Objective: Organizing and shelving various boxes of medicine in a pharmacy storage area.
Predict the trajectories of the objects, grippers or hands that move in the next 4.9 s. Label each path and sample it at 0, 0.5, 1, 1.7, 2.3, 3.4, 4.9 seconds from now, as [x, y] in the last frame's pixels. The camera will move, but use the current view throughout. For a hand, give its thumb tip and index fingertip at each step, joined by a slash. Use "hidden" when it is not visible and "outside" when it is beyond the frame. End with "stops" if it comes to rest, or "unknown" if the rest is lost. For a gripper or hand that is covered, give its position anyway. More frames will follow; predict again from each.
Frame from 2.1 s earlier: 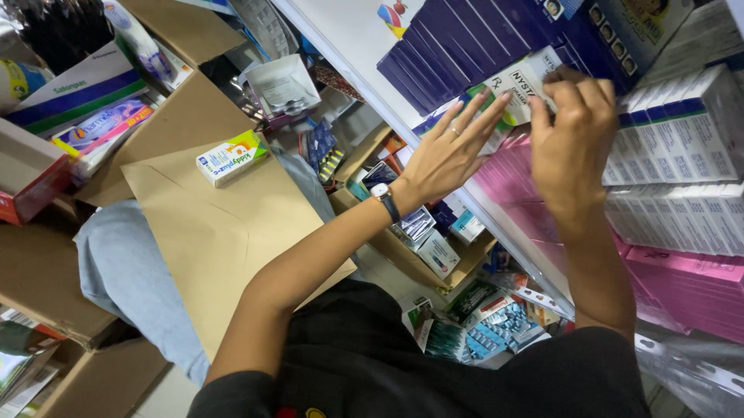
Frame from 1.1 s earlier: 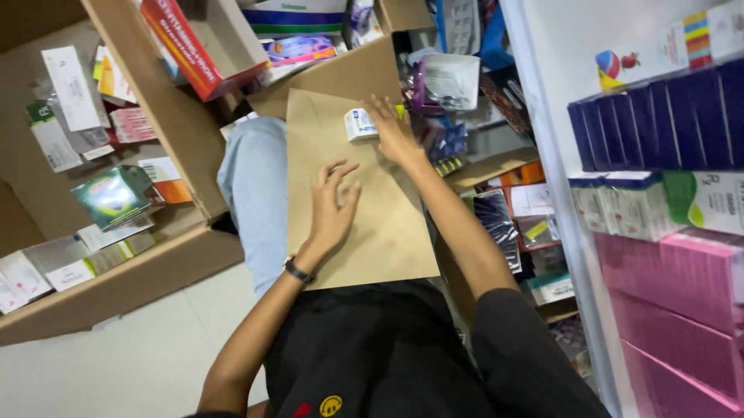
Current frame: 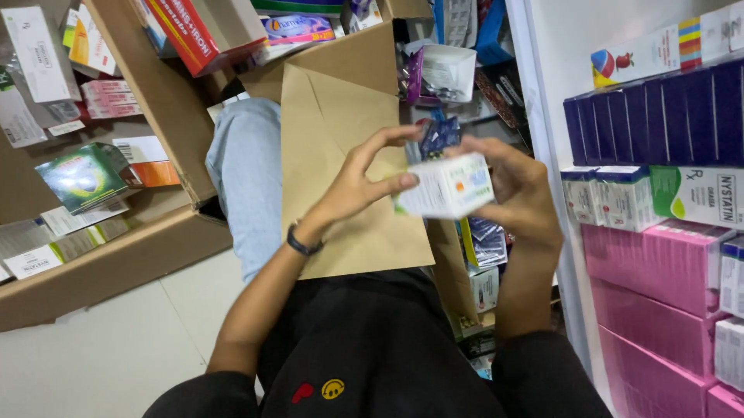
Kiddypluz-C box: [444, 187] [432, 183] [431, 181] [435, 178] [444, 183] [462, 162] [464, 176]
left hand: [416, 190]/[420, 133] [429, 212]/[434, 153] [424, 210]/[439, 164] [429, 209]/[446, 165] [434, 214]/[432, 169] [449, 203]/[434, 213] [479, 231]/[468, 239]
right hand: [457, 201]/[474, 130] [495, 198]/[493, 147] [466, 205]/[470, 161] [479, 199]/[469, 162] [517, 185]/[523, 178] [540, 177]/[547, 168] [561, 188]/[582, 177]

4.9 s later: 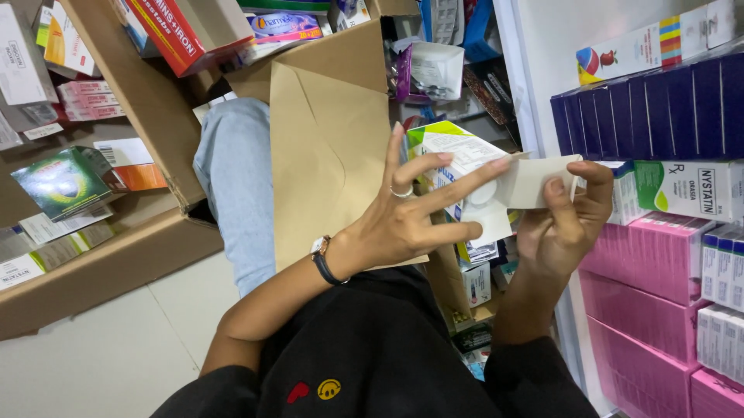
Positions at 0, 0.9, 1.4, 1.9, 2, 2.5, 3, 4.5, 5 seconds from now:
Kiddypluz-C box: [458, 172] [465, 174] [480, 163] [483, 166] [483, 166] [486, 169] [507, 182] [559, 116] [621, 29]
left hand: [475, 227]/[463, 236] [464, 215]/[470, 168] [468, 198]/[483, 147] [486, 191]/[484, 132] [485, 189]/[489, 132] [488, 182]/[507, 126] [448, 236]/[470, 158] [511, 148]/[518, 87] [585, 75]/[606, 21]
right hand: [556, 183]/[576, 171] [535, 171]/[544, 144] [532, 168]/[541, 140] [494, 173]/[496, 162] [494, 172]/[494, 163] [488, 175]/[489, 164] [562, 155]/[555, 140] [527, 125]/[573, 96] [611, 43]/[646, 11]

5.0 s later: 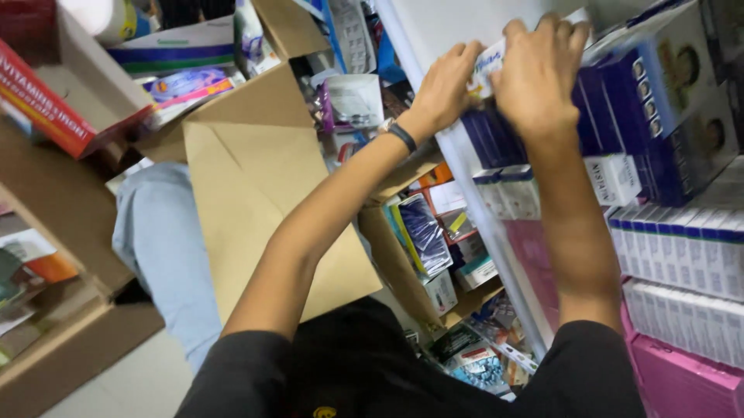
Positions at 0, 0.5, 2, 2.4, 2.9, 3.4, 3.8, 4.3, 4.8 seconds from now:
Kiddypluz-C box: [488, 70] [473, 91] [501, 85] [508, 70] stops
green PDA Pau D'Arco box: [14, 284] [14, 284] [14, 284] [14, 284] [14, 284] outside [150, 217] [288, 189] [305, 214]
left hand: [482, 101]/[485, 52] [463, 91]/[484, 56] [390, 129]/[390, 100] [167, 238]/[148, 218] outside outside [128, 279]/[99, 255] [289, 258]/[184, 197] [300, 268]/[250, 212]
right hand: [494, 71]/[516, 40] [493, 84]/[500, 52] [476, 72]/[513, 41] [202, 164]/[185, 132] [61, 372]/[47, 363] [74, 333]/[38, 318] [170, 283]/[154, 186] [310, 241]/[329, 186] [309, 253]/[305, 193]

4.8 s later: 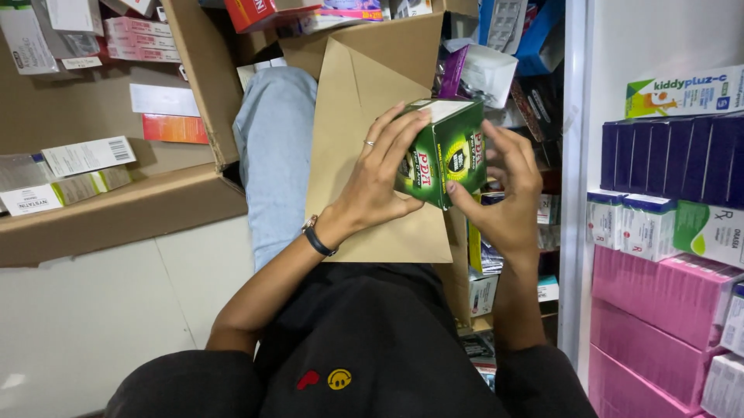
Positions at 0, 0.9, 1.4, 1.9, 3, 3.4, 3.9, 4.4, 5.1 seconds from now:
green PDA Pau D'Arco box: [439, 151] [438, 156] [460, 164] [459, 172] [444, 148] [449, 148] [459, 159] [463, 168] [570, 85]
left hand: [422, 196]/[426, 118] [434, 205]/[446, 125] [450, 204]/[424, 106] [430, 157]/[420, 118] [401, 143]/[419, 128] [413, 151]/[421, 128] [448, 198]/[450, 142] [441, 192]/[419, 127] [582, 122]/[593, 15]
right hand: [450, 183]/[482, 122] [461, 188]/[501, 139] [477, 195]/[502, 154] [494, 172]/[491, 160] [488, 185]/[517, 152] [471, 185]/[514, 151] [511, 194]/[477, 151] [518, 195]/[475, 153] [541, 148]/[667, 139]

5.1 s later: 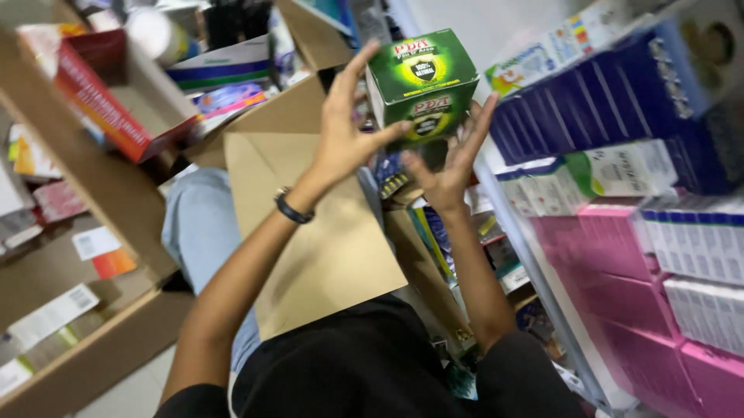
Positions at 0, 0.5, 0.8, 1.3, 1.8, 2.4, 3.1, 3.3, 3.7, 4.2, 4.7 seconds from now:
green PDA Pau D'Arco box: [422, 87] [491, 17] outside outside outside [491, 42] stops
bundle of pink and white Arcoxia boxes: [58, 199] [58, 199] [58, 199] [58, 199] [58, 199] [58, 199] [58, 199] [58, 199] [58, 199] [76, 239] [65, 223]
large brown envelope: [308, 232] [308, 232] [308, 232] [308, 232] [308, 232] [308, 232] [291, 221] [285, 232] [279, 220] [270, 226] [265, 221]
left hand: [406, 126]/[362, 44] [465, 53]/outside outside outside outside outside [182, 272]/[154, 273] [192, 275]/[173, 284] [168, 280]/[159, 294] [99, 262]/[54, 233] [60, 233]/[29, 216]
right hand: [403, 154]/[497, 105] [478, 61]/[529, 28] [489, 16]/outside [481, 18]/outside outside outside [328, 180]/[333, 159] [320, 180]/[324, 160] [321, 167]/[321, 149] [316, 170]/[316, 151] [310, 181]/[313, 158]

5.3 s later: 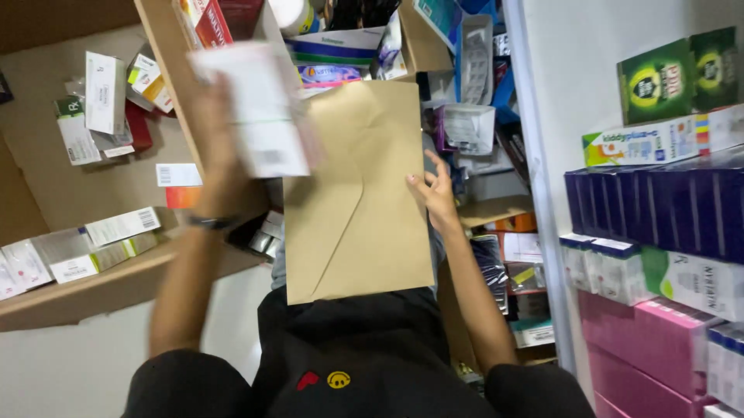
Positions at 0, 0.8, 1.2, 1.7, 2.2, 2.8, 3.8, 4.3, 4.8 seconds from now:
bundle of pink and white Arcoxia boxes: [256, 110] [413, 120] [386, 144] [398, 157] [424, 167] [445, 166] [417, 172] [438, 221] [439, 193]
left hand: [219, 78]/[247, 74] [371, 129]/[366, 93] [379, 143]/[380, 116] [382, 187]/[380, 114] [383, 199]/[382, 100] [416, 205]/[398, 124] [425, 202]/[412, 149] [415, 247]/[447, 173] [434, 227]/[436, 166]
right hand: [409, 176]/[426, 149] [429, 178]/[477, 124] [399, 222]/[436, 172] [420, 214]/[472, 150] [442, 214]/[475, 145] [497, 185]/[505, 126] [446, 192]/[455, 155] [465, 220]/[447, 209] [455, 214]/[469, 171]

